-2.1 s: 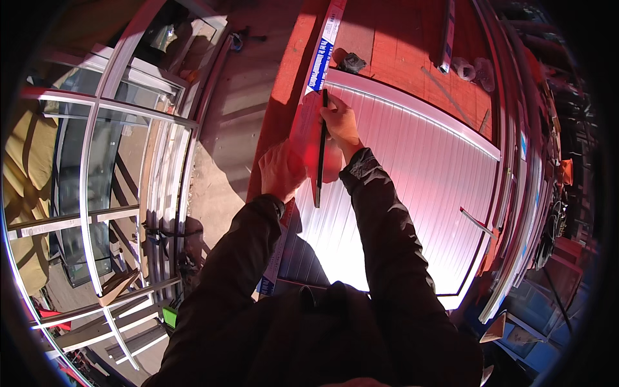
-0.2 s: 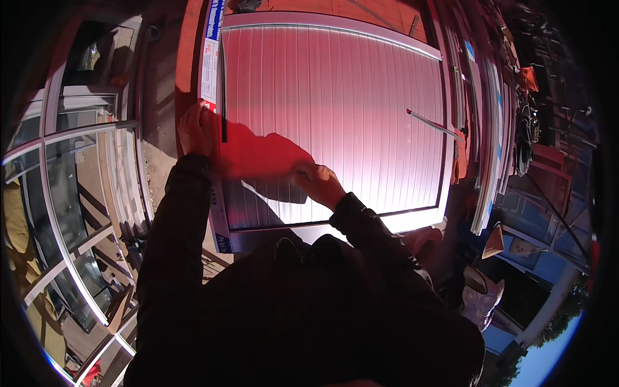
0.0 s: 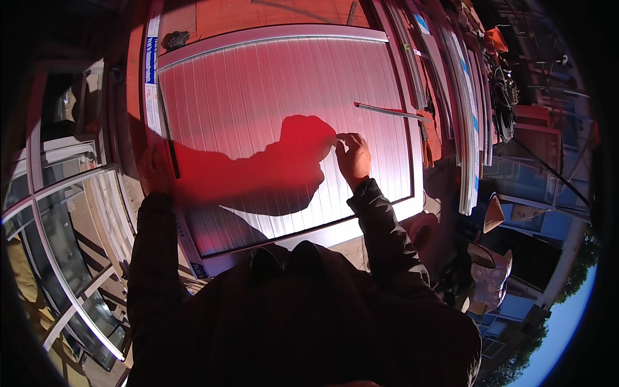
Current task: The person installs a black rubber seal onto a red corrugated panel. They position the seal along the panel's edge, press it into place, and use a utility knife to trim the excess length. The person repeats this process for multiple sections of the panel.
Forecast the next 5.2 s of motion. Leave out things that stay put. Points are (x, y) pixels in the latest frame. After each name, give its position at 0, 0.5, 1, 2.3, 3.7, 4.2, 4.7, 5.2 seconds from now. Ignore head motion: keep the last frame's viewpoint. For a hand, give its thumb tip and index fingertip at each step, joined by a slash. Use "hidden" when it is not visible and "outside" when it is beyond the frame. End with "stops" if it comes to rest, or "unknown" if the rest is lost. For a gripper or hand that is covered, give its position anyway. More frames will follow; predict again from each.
longer black rubber seal strip: (390, 111) (256, 171) (189, 219) (202, 234) (198, 227) (197, 229) (198, 230) (180, 210)
left hand: (155, 154)/(152, 145) (163, 180)/(156, 174) (170, 178)/(164, 171) (183, 210)/(177, 204) (186, 185)/(156, 174) (186, 195)/(159, 179) (190, 206)/(165, 194) (181, 209)/(161, 198)
right hand: (341, 143)/(338, 138) (267, 178)/(265, 164) (189, 164)/(183, 159) (202, 218)/(212, 212) (193, 196)/(180, 182) (191, 209)/(180, 189) (194, 219)/(182, 203) (222, 206)/(213, 191)

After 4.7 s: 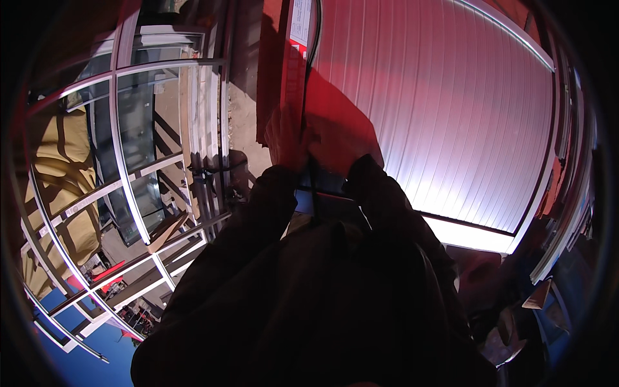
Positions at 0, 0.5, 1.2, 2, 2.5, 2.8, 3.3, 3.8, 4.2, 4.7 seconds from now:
longer black rubber seal strip: (309, 155) (291, 124) (296, 157) (302, 148) (309, 147) (307, 150) (306, 152) (304, 143) stops
black-handled scissors: hidden (558, 187) (558, 187) (558, 164) (328, 211) (317, 210) (319, 206) (365, 186) (554, 180) (549, 172)
left hand: (308, 125)/(284, 101) (293, 124)/(275, 103) (286, 203)/(280, 194) (306, 187)/(301, 185) (311, 186)/(313, 182) (312, 186)/(317, 183) (312, 188)/(318, 184) (351, 175)/(366, 165) (372, 149)/(362, 136) (280, 169)/(265, 166)
right hand: (311, 141)/(302, 118) (350, 141)/(346, 121) (551, 154)/(549, 157) (553, 160)/(549, 151) (341, 194)/(357, 200) (334, 198)/(354, 199) (335, 198)/(351, 199) (364, 194)/(365, 183) (544, 177)/(545, 180) (552, 167)/(551, 170)

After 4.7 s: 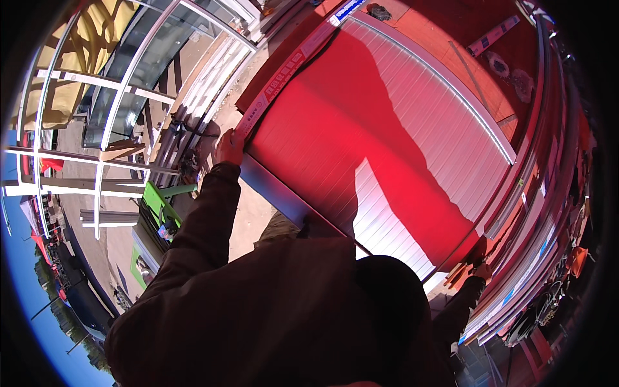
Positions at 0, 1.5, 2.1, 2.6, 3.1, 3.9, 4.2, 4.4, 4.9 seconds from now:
shorter black rubber seal strip: (320, 49) (320, 49) (320, 49) (320, 49) (320, 49) (331, 55) (332, 53) (338, 59) (339, 50)
longer black rubber seal strip: (263, 114) (254, 122) (320, 107) (301, 141) (329, 155) stops
black-handled scissors: (479, 261) hidden (480, 265) (480, 265) (478, 264) (392, 172) (354, 143) (351, 149) (352, 115)
left hand: (242, 137)/(233, 129) (256, 138)/(253, 132) (252, 140)/(250, 133) (297, 124)/(314, 130) (331, 134)/(330, 126) (321, 74)/(314, 67) (327, 78)/(324, 78) (339, 80)/(338, 87) (353, 78)/(354, 82)
right hand: (485, 260)/(483, 264) (265, 146)/(264, 139) (360, 90)/(351, 95) (285, 175)/(281, 167) (475, 271)/(475, 274) (379, 186)/(380, 182) (342, 163)/(342, 159) (344, 163)/(341, 162) (347, 130)/(339, 130)

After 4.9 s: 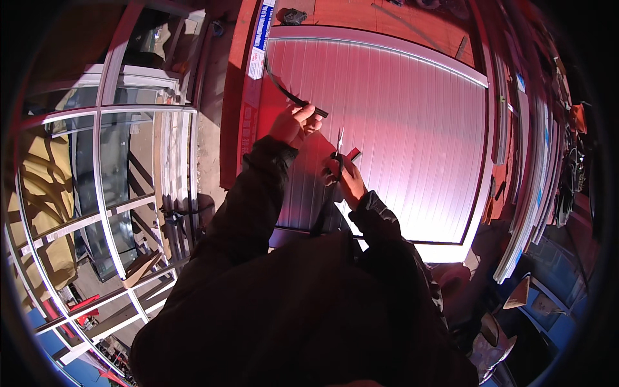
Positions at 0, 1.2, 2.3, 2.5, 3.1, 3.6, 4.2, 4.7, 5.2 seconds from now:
shorter black rubber seal strip: (283, 91) (284, 94) (314, 117) (344, 112) (349, 126) (355, 133) (330, 124) (283, 96) (273, 91)
black-handled scissors: (338, 155) (395, 148) (497, 192) stops
left hand: (310, 105)/(312, 108) (310, 125)/(301, 120) (312, 100)/(305, 105) (340, 116)/(336, 119) (315, 78)/(317, 78) (315, 77)/(324, 80) (275, 93)/(263, 80) (266, 105)/(249, 88) (266, 107)/(249, 89)
right hand: (336, 160)/(325, 160) (389, 155)/(387, 152) (386, 151)/(384, 147) (353, 131)/(345, 129) (353, 139)/(351, 137) (362, 139)/(354, 142) (325, 120)/(322, 123) (280, 73)/(278, 56) (271, 63)/(274, 46)

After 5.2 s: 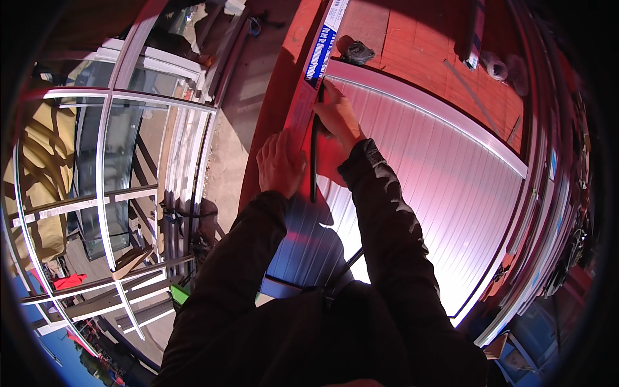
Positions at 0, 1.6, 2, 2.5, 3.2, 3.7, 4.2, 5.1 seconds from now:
longer black rubber seal strip: (346, 265) (346, 265) (346, 265) (307, 243) (293, 237) (294, 237) (290, 234) (281, 235)
left hand: (301, 155)/(284, 129) (270, 205)/(265, 194) (269, 205)/(265, 196) (272, 202)/(267, 193) (273, 204)/(268, 194) (275, 205)/(267, 195) (270, 207)/(268, 196) (263, 234)/(262, 227)
right hand: (317, 105)/(323, 80) (299, 179)/(302, 173) (384, 226)/(394, 225) (308, 216)/(315, 201) (291, 210)/(296, 188) (290, 208)/(294, 187) (297, 251)/(290, 245) (278, 261)/(278, 256)

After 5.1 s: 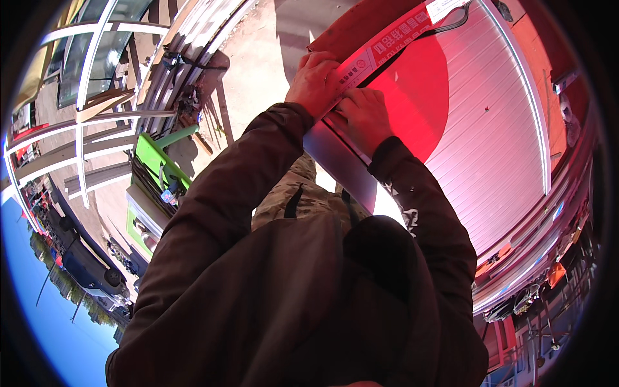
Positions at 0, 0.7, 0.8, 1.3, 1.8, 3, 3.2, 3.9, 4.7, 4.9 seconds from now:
shorter black rubber seal strip: (450, 26) (450, 26) (450, 26) (444, 27) (444, 28) (434, 27) (436, 26) (449, 19) (453, 16) (452, 14)
longer black rubber seal strip: (360, 85) (374, 75) (371, 76) (380, 92) hidden hidden hidden hidden hidden hidden
left hand: (334, 74)/(337, 67) (371, 74)/(371, 41) (369, 74)/(371, 43) (422, 44)/(425, 35) (418, 40)/(417, 36) (419, 41)/(421, 36) (417, 36)/(420, 26) (416, 35)/(416, 23) (439, 27)/(440, 23) (440, 24)/(442, 13)
right hand: (335, 115)/(342, 108) (414, 72)/(390, 59) (409, 70)/(389, 58) (446, 33)/(445, 24) (447, 34)/(448, 28) (435, 31)/(439, 26) (432, 27)/(440, 22) (452, 24)/(451, 16) (452, 21)/(455, 14) (451, 18)/(455, 14)

